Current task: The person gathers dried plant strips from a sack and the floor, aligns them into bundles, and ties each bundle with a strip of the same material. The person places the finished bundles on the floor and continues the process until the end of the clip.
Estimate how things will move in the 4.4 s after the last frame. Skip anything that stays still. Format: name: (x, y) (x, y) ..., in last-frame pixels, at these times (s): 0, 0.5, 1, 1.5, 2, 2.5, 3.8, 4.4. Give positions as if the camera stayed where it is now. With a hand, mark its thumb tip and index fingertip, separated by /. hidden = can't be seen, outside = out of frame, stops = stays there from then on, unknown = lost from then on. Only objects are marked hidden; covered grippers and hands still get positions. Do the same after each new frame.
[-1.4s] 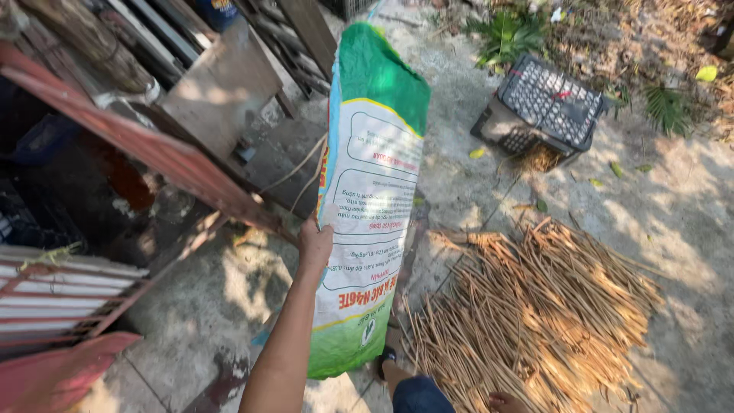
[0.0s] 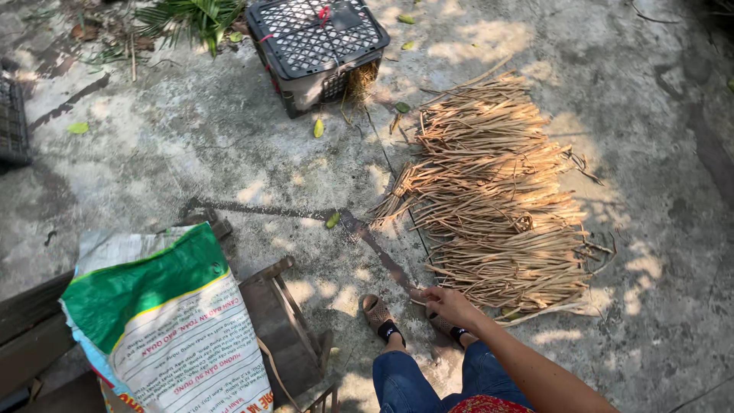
green and white printed woven sack: hidden hidden (260, 266) (269, 321) (171, 357) (191, 362) (237, 349) (222, 309)
right hand: (423, 300)/(417, 289) (484, 289)/(480, 279) (563, 339)/(559, 328) (571, 342)/(565, 329) (482, 285)/(474, 276) (320, 325)/(299, 288) (287, 314)/(275, 299) (424, 281)/(420, 264)

